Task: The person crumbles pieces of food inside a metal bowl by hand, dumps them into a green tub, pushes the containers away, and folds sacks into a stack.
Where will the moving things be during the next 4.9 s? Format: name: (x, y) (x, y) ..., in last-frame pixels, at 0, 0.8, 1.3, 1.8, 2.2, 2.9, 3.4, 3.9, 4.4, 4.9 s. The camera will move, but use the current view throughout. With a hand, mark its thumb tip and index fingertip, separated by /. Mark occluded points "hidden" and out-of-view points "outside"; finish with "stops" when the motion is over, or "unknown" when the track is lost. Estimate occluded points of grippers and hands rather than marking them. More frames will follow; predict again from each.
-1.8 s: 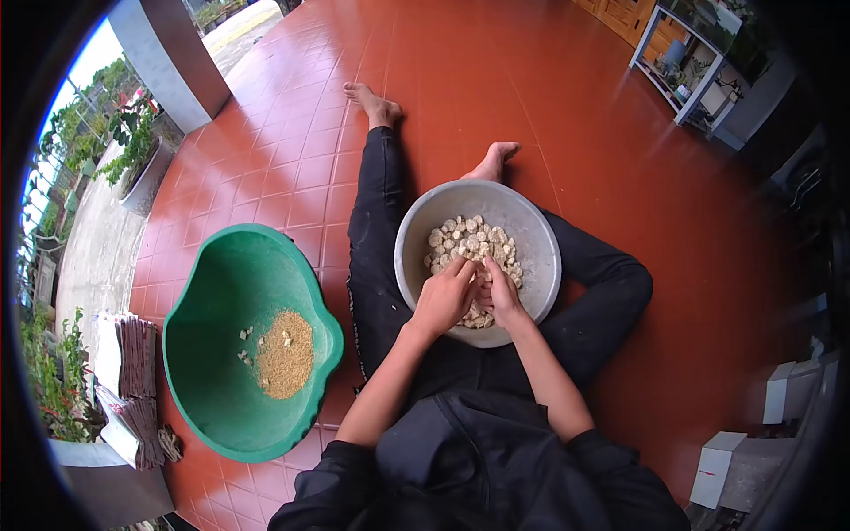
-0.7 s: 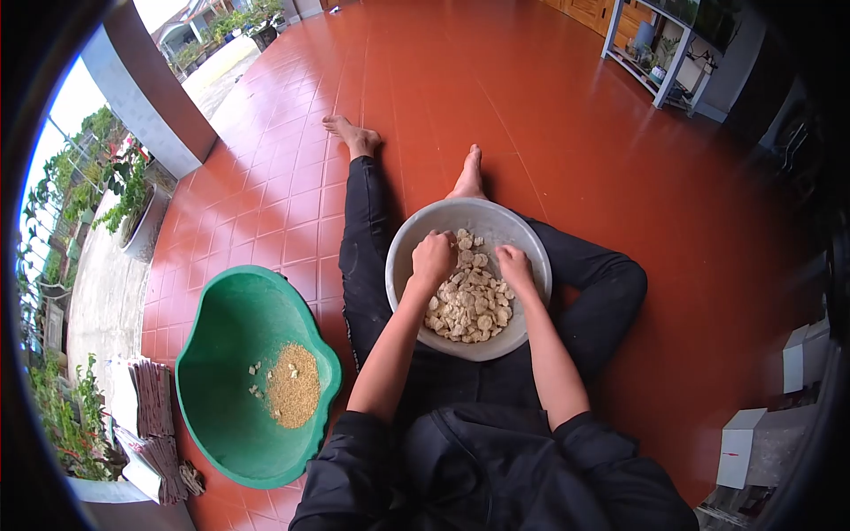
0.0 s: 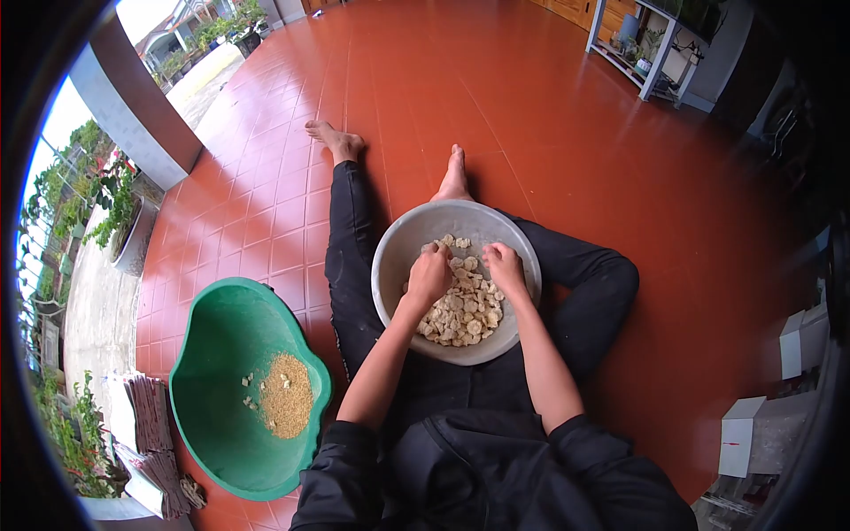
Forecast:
left hand: (446, 263)/(450, 258) (454, 264)/(451, 274) (450, 274)/(442, 282) (441, 269)/(439, 281) (442, 266)/(441, 281) (431, 277)/(448, 279) (453, 282)/(444, 271) (430, 268)/(437, 273) (441, 273)/(441, 274) (446, 278)/(447, 282)
right hand: (485, 246)/(484, 249) (462, 251)/(458, 270) (455, 255)/(451, 276) (449, 259)/(444, 276) (450, 262)/(445, 269) (436, 277)/(443, 284) (454, 257)/(448, 276) (440, 266)/(439, 271) (445, 263)/(449, 276) (448, 267)/(452, 275)

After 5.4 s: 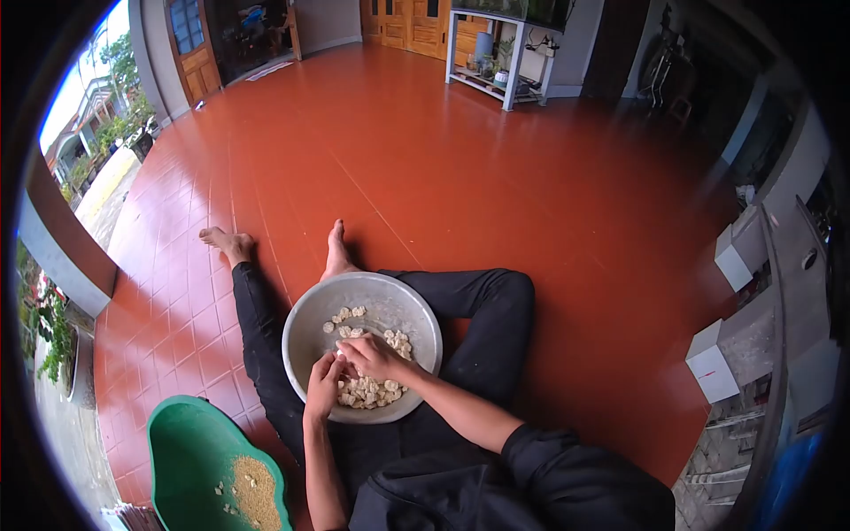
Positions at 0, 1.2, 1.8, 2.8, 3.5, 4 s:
left hand: (341, 355)/(351, 363) (373, 403)/(371, 403) (367, 401)/(367, 401) (371, 404)/(369, 406) stops
right hand: (342, 346)/(349, 357) (378, 406)/(383, 399) (376, 403)/(381, 398) (381, 411)/(383, 401) (378, 406)/(381, 401) (378, 402)/(378, 400)

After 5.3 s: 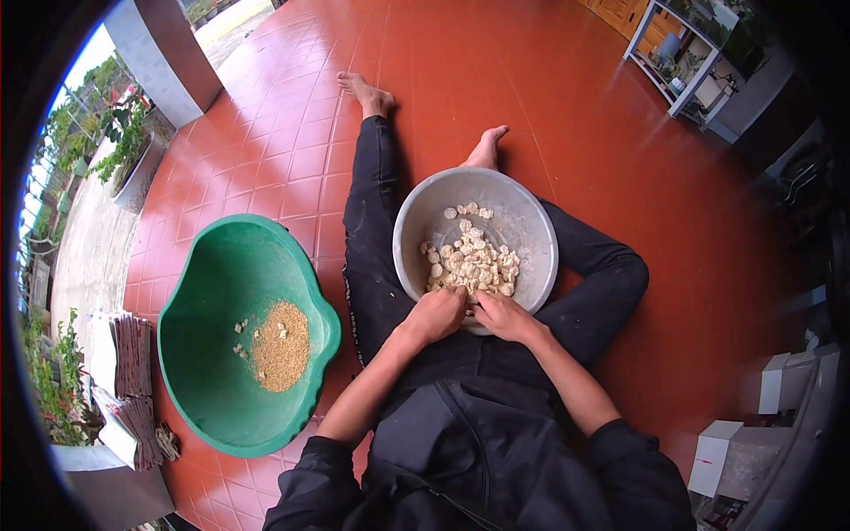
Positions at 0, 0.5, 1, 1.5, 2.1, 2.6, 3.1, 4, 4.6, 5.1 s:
pale round food piece: hidden hidden hidden hidden (470, 278) (468, 285) (479, 285) (497, 293) (496, 307) hidden
left hand: (465, 308)/(457, 301) (463, 305)/(456, 301) (463, 305)/(456, 301) (466, 301)/(461, 296) (461, 285)/(467, 272) (468, 293)/(461, 291) (478, 294)/(474, 298) (488, 300)/(489, 285) (488, 289)/(483, 280) (524, 346)/(536, 253)
right hand: (474, 309)/(480, 304) (474, 307)/(480, 304) (471, 305)/(478, 300) (473, 302)/(480, 296) (474, 286)/(478, 288) (477, 286)/(480, 290) (511, 235)/(486, 249) (541, 225)/(490, 203) (553, 228)/(498, 200) (562, 274)/(502, 197)

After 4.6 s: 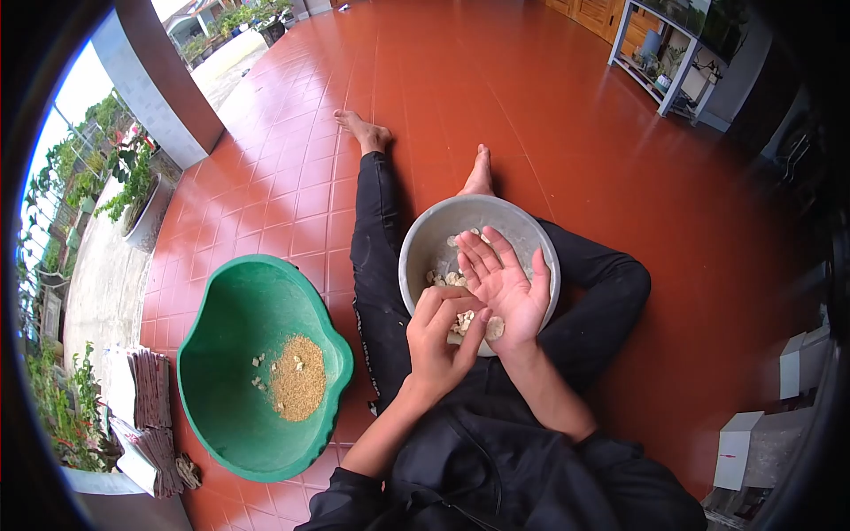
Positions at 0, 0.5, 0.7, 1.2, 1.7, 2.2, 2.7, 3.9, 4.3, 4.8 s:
pale round food piece: (494, 328) hidden hidden hidden hidden hidden hidden (487, 307) (468, 300) (445, 291)
left hand: (483, 311)/(478, 304) (511, 361)/(519, 275) (479, 348)/(510, 265) (514, 396)/(546, 296) (479, 340)/(488, 273) (441, 298)/(475, 315) (432, 279)/(448, 290) (488, 315)/(492, 307) (468, 295)/(477, 300) (438, 284)/(437, 285)
right hand: (541, 248)/(487, 227) (545, 292)/(486, 226) (556, 317)/(504, 231) (528, 367)/(483, 256) (534, 328)/(505, 254) (517, 289)/(486, 285) (459, 291)/(459, 307) (508, 265)/(489, 284) (504, 267)/(486, 282) (450, 295)/(449, 302)

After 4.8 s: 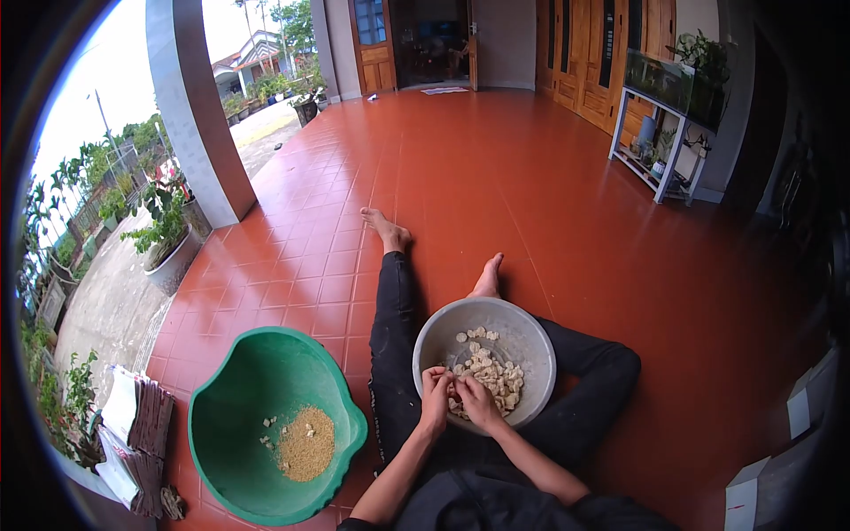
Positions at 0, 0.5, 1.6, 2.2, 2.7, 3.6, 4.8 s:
pale round food piece: (453, 378) (468, 379) (473, 385) (471, 382) (475, 381) (479, 394) (473, 384)
left hand: (447, 371)/(445, 372) (469, 384)/(469, 372) (472, 387)/(477, 379) (471, 385)/(475, 379) (475, 385)/(480, 373) (473, 397)/(480, 390) (470, 387)/(479, 381)
right hand: (457, 382)/(455, 388) (472, 369)/(466, 379) (466, 400)/(463, 369) (471, 393)/(470, 363) (470, 394)/(470, 363) (468, 398)/(467, 384) (471, 394)/(465, 377)

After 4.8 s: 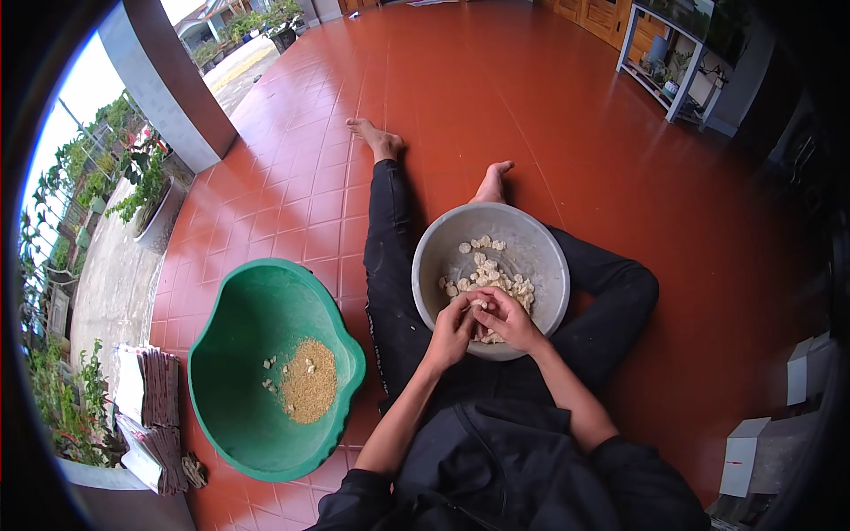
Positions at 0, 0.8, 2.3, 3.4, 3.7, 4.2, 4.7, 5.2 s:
left hand: (477, 307)/(487, 300) (478, 317)/(488, 310) (476, 311)/(477, 306) (478, 307)/(477, 307) (483, 310)/(480, 319) (478, 312)/(478, 310) (478, 310)/(479, 307) (478, 310)/(474, 315)
right hand: (478, 315)/(471, 295) (476, 318)/(472, 302) (483, 313)/(486, 305) (484, 305)/(488, 312) (486, 306)/(492, 315) (486, 307)/(490, 315) (490, 300)/(491, 309) (485, 307)/(487, 316)

